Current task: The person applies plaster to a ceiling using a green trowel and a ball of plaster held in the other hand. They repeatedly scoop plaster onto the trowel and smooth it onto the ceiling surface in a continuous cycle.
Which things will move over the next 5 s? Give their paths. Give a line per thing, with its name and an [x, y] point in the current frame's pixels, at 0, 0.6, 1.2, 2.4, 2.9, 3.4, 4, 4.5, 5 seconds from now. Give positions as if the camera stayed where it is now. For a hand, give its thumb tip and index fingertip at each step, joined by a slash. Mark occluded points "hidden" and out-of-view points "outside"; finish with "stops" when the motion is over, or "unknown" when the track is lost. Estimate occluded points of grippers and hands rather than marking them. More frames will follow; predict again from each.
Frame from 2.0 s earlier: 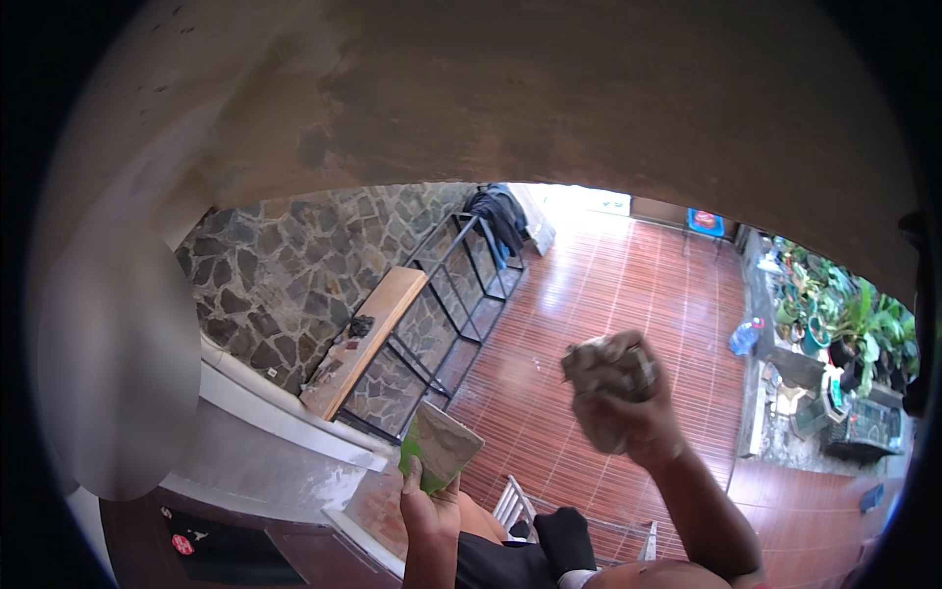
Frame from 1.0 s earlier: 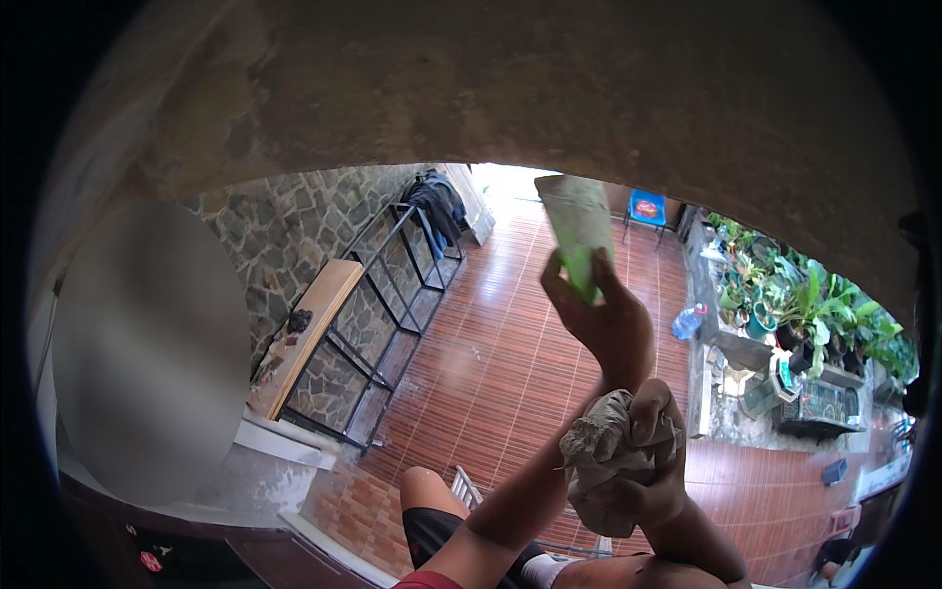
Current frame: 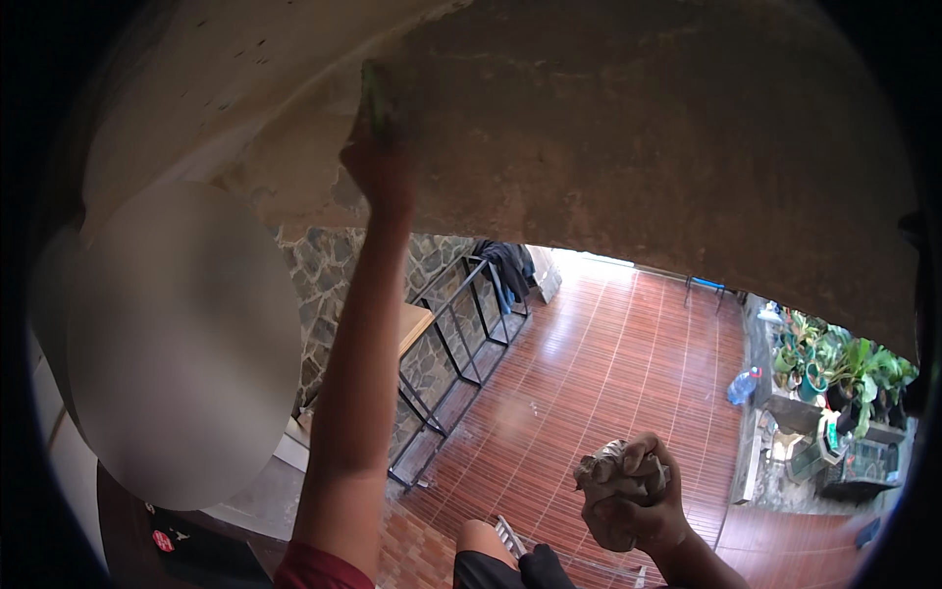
green plastic trowel: [377, 99] [369, 199] [456, 139] [394, 72] [313, 120] [443, 97] [380, 71] [336, 118] [470, 93]
gray plaster bag: [618, 490] [562, 502] [558, 489] [607, 466] [583, 479] [586, 477] [590, 474] [603, 482] [623, 480]
left hand: [382, 114]/[369, 95] [381, 192]/[367, 171] [452, 173]/[438, 143] [435, 73]/[411, 52] [331, 117]/[312, 101] [443, 127]/[427, 92] [404, 74]/[381, 54] [363, 115]/[344, 94] [450, 127]/[435, 83]
right hand: [601, 511]/[628, 459] [546, 520]/[565, 469] [544, 509]/[555, 459] [592, 479]/[610, 434] [569, 490]/[591, 448] [573, 482]/[591, 441] [574, 480]/[596, 436] [588, 493]/[609, 446] [609, 488]/[630, 443]

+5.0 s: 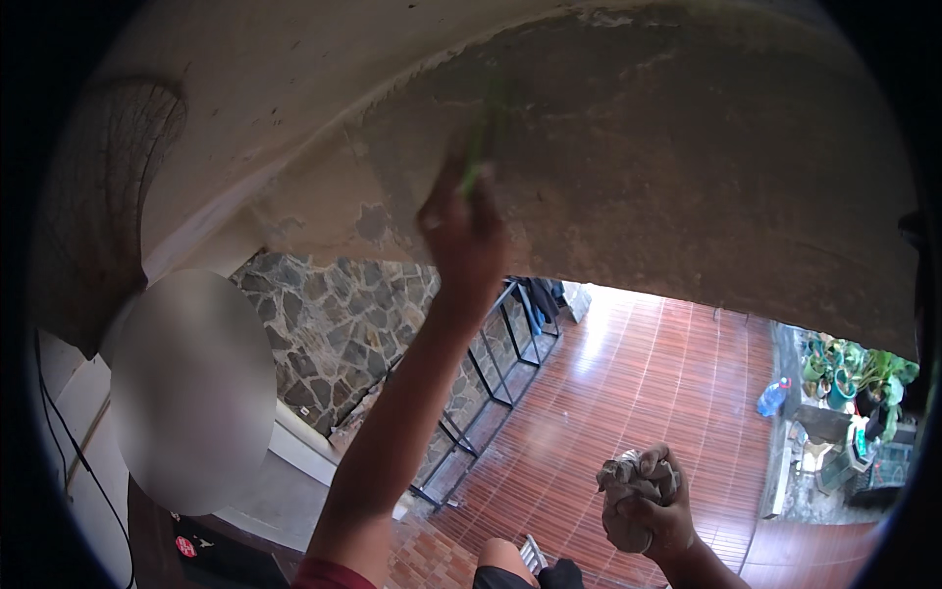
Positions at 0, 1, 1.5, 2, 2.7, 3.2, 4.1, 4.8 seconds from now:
green plastic trowel: [483, 135] [389, 183] [387, 128] [327, 159] [330, 157] [434, 140] [475, 554] [482, 568]
gray plaster bag: [636, 496] [630, 501] [644, 484] [605, 495] [602, 492] [605, 493] [530, 543] [532, 570]
left hand: [466, 169]/[449, 127] [401, 184]/[385, 157] [408, 131]/[385, 114] [333, 154]/[319, 141] [338, 148]/[323, 138] [447, 153]/[437, 146] [432, 560]/[442, 542] [443, 573]/[459, 551]
right hand: [622, 504]/[643, 461] [615, 508]/[634, 466] [629, 488]/[646, 449] [590, 501]/[612, 460] [589, 499]/[607, 459] [594, 498]/[608, 458] [519, 561]/[504, 533] outside/[496, 570]

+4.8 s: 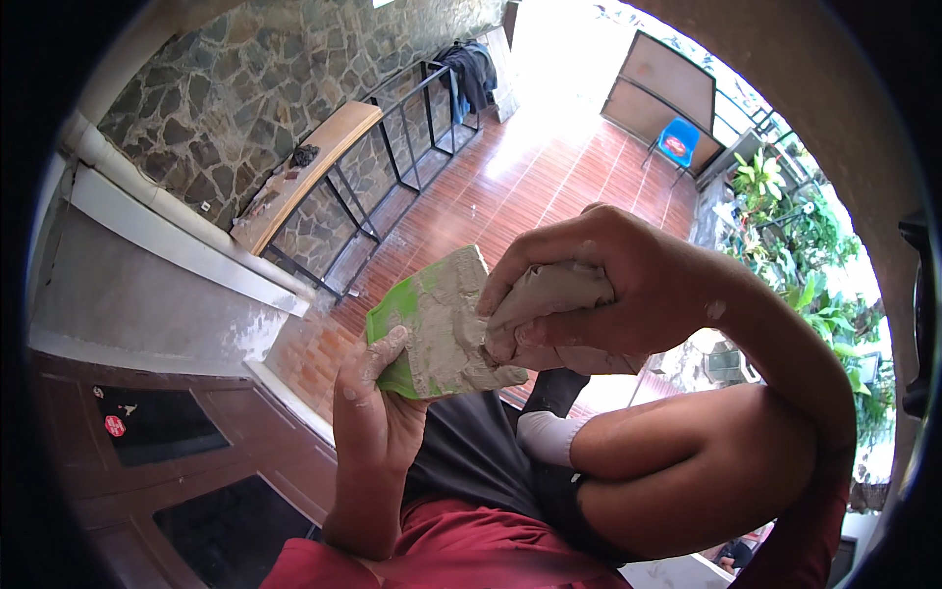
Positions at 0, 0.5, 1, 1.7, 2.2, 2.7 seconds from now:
green plastic trowel: [439, 327] [438, 340] [454, 359] [461, 360] [449, 364] [451, 380]
gray plaster bag: [556, 306] [548, 318] [566, 380] [560, 399] [549, 384] [571, 325]
left hand: [386, 337]/[404, 304] [381, 349]/[402, 319] [398, 358]/[415, 331] [406, 360]/[407, 342] [392, 370]/[402, 328] [395, 377]/[412, 326]
right hand: [530, 345]/[494, 309] [523, 359]/[496, 326] [558, 430]/[551, 411] [582, 511]/[538, 489] [565, 475]/[541, 471] [579, 349]/[557, 341]

